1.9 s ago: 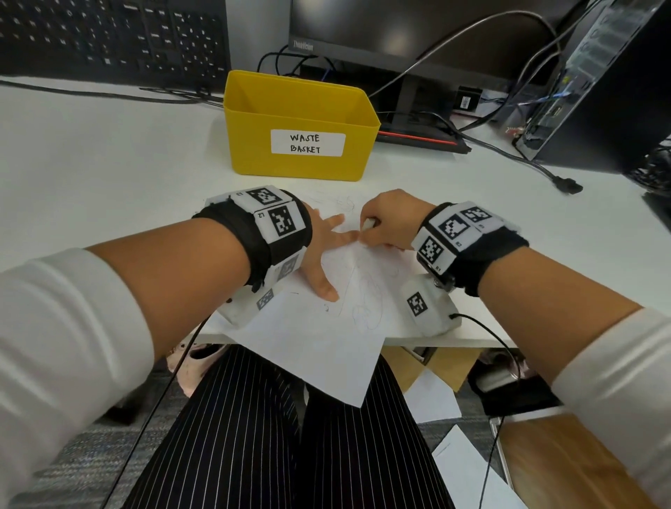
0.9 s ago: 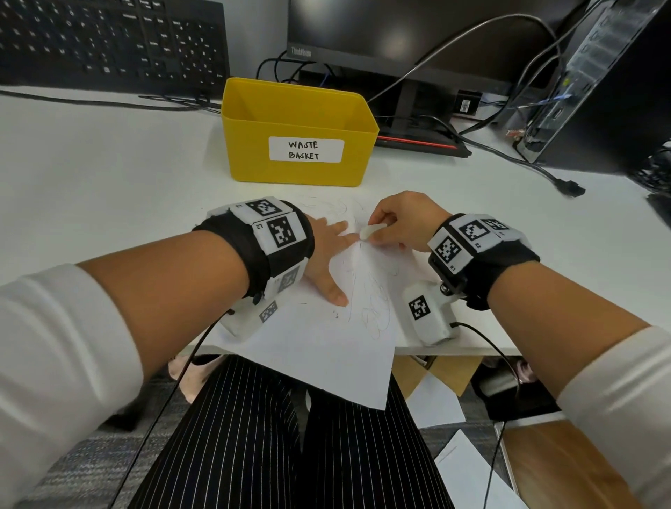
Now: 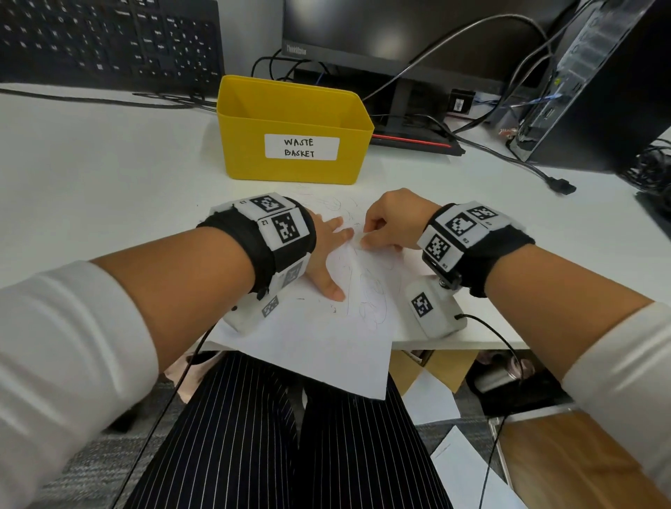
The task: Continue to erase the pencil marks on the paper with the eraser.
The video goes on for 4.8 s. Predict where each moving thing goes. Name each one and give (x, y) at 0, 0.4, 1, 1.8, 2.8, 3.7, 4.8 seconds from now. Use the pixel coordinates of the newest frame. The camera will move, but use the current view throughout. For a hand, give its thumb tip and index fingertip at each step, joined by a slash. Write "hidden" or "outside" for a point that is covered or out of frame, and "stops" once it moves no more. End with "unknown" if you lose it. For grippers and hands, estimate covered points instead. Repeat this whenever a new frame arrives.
small white eraser: (364, 237) (366, 248) (362, 267) (362, 257) (361, 274) (362, 268) (368, 278)
left hand: (340, 298)/(351, 225) (338, 297)/(350, 224) (339, 295)/(354, 223) (329, 310)/(362, 233) (327, 310)/(357, 232) (333, 291)/(345, 221) (341, 317)/(363, 246)
right hand: (361, 235)/(369, 233) (363, 244)/(371, 242) (356, 266)/(375, 269) (356, 259)/(364, 258) (353, 277)/(367, 277) (355, 270)/(369, 269) (359, 278)/(367, 276)

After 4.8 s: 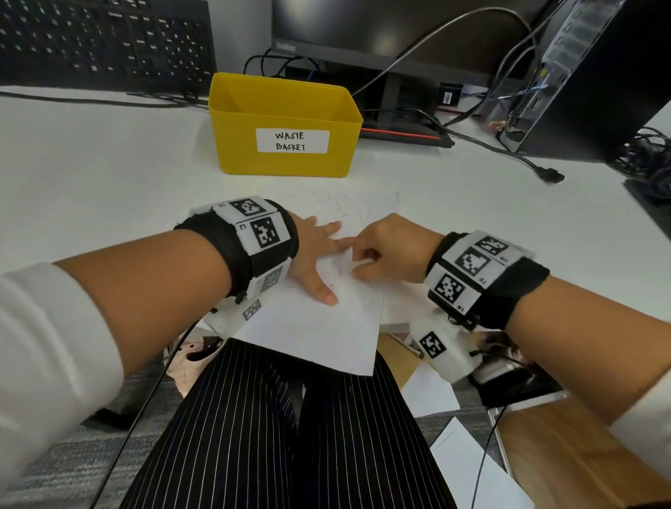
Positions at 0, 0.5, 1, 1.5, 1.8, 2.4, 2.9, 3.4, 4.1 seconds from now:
small white eraser: (359, 264) (350, 253) (361, 247) (360, 253) (369, 274) (372, 271) (369, 266) (365, 253) (368, 266)
right hand: (350, 264)/(358, 263) (346, 254)/(358, 254) (355, 252)/(361, 248) (354, 258)/(357, 253) (361, 277)/(365, 269) (366, 276)/(365, 270) (364, 271)/(360, 265) (361, 257)/(359, 255) (364, 272)/(367, 264)

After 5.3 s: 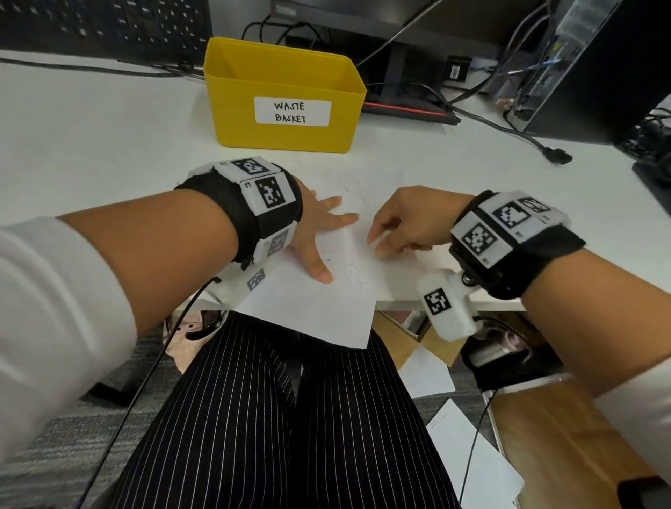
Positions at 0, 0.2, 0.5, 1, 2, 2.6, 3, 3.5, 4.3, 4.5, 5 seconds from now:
small white eraser: (377, 241) (367, 223) (375, 239) (371, 232) (352, 234) (356, 233) (359, 262) (356, 259) (353, 240) (340, 239) (343, 249)
left hand: (326, 281)/(354, 211) (326, 280)/(355, 209) (326, 281)/(355, 209) (324, 281)/(354, 211) (325, 279)/(354, 213) (325, 279)/(355, 210) (322, 279)/(352, 209) (327, 276)/(349, 206) (335, 280)/(345, 217) (334, 278)/(343, 220) (334, 279)/(341, 214)
right hand: (371, 245)/(366, 240) (362, 227)/(357, 219) (367, 243)/(367, 239) (365, 238)/(364, 236) (350, 235)/(352, 241) (347, 237)/(348, 227) (349, 267)/(349, 267) (349, 257)/(351, 259) (341, 234)/(348, 234) (339, 232)/(337, 233) (342, 241)/(341, 247)

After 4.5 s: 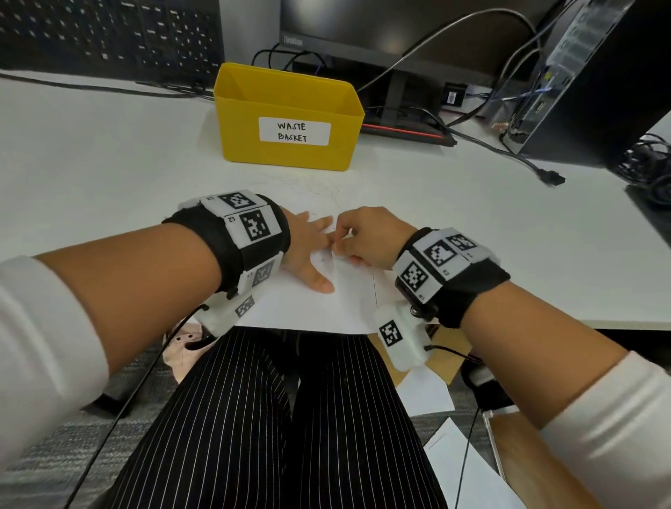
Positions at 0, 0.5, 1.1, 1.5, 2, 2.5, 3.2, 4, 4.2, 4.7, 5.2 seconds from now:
small white eraser: (338, 252) (340, 261) (354, 281) (352, 277) (362, 275) (366, 268) (371, 258) (356, 252) (357, 276) (359, 281) (363, 265)
left hand: (331, 289)/(341, 234) (331, 290)/(340, 229) (331, 289)/(339, 223) (330, 288)/(343, 226) (331, 289)/(343, 224) (331, 291)/(350, 229) (327, 293)/(353, 231) (345, 294)/(353, 234) (345, 295)/(353, 234) (344, 296)/(354, 230) (345, 293)/(351, 224)
right hand: (337, 245)/(335, 247) (339, 254)/(338, 260) (346, 278)/(349, 282) (346, 273)/(347, 275) (352, 271)/(357, 275) (359, 265)/(362, 269) (367, 251)/(370, 257) (352, 239)/(356, 249) (353, 265)/(355, 278) (351, 276)/(358, 279) (355, 261)/(363, 266)

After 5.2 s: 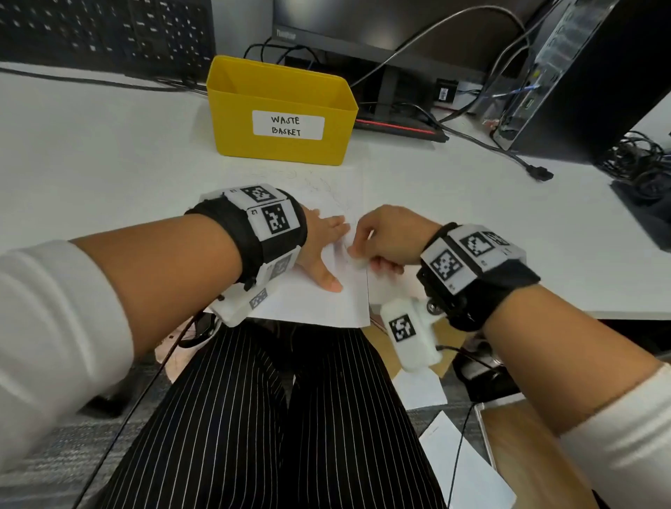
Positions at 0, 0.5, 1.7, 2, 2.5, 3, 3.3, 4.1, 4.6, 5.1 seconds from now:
white paper sheet with pencil marks: (295, 248) (289, 245) (288, 246) (288, 249) (274, 250) (273, 253) (268, 249) (268, 232) (265, 233) (260, 234)
small white eraser: (358, 258) (350, 239) (335, 236) (347, 233) (344, 232) (335, 239) (331, 234) (322, 237) (316, 230) (300, 246)
left hand: (340, 286)/(346, 218) (318, 279)/(324, 215) (313, 280)/(326, 215) (309, 275)/(320, 213) (257, 224)/(243, 217) (258, 217)/(248, 213) (252, 262)/(239, 209) (232, 222)/(228, 214) (289, 269)/(299, 233) (294, 278)/(308, 229)
right hand: (350, 253)/(358, 259) (342, 228)/(351, 234) (329, 230)/(338, 230) (338, 241)/(342, 238) (341, 238)/(339, 229) (328, 240)/(329, 233) (322, 239)/(324, 231) (314, 237)/(324, 231) (306, 232)/(309, 229) (296, 233)/(298, 238)

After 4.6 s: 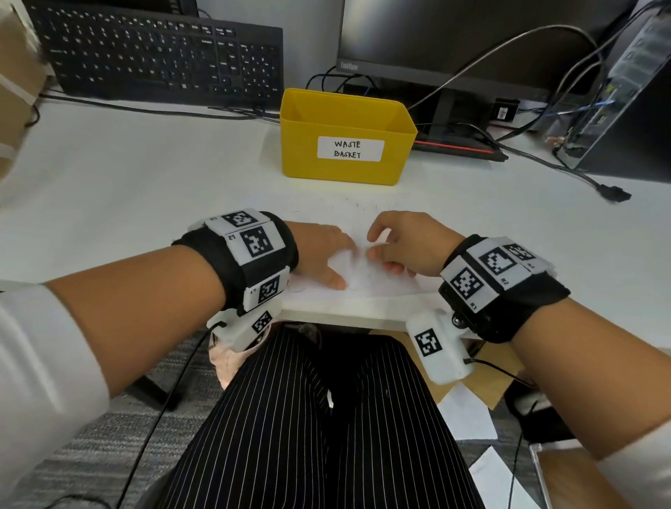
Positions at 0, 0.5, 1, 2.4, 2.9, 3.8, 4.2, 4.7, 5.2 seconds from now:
small white eraser: (374, 248) (358, 263) (359, 268) (356, 275) (355, 282) (362, 284) (363, 285) (357, 267) (360, 261)
left hand: (347, 285)/(356, 250) (352, 294)/(365, 247) stops
right hand: (365, 250)/(367, 247) (355, 251)/(357, 255) (354, 257)/(357, 262) (359, 267)/(359, 272) (356, 272)/(358, 278) (363, 270)/(368, 279) (362, 268)/(364, 277) (353, 256)/(358, 265) (354, 250)/(361, 258)

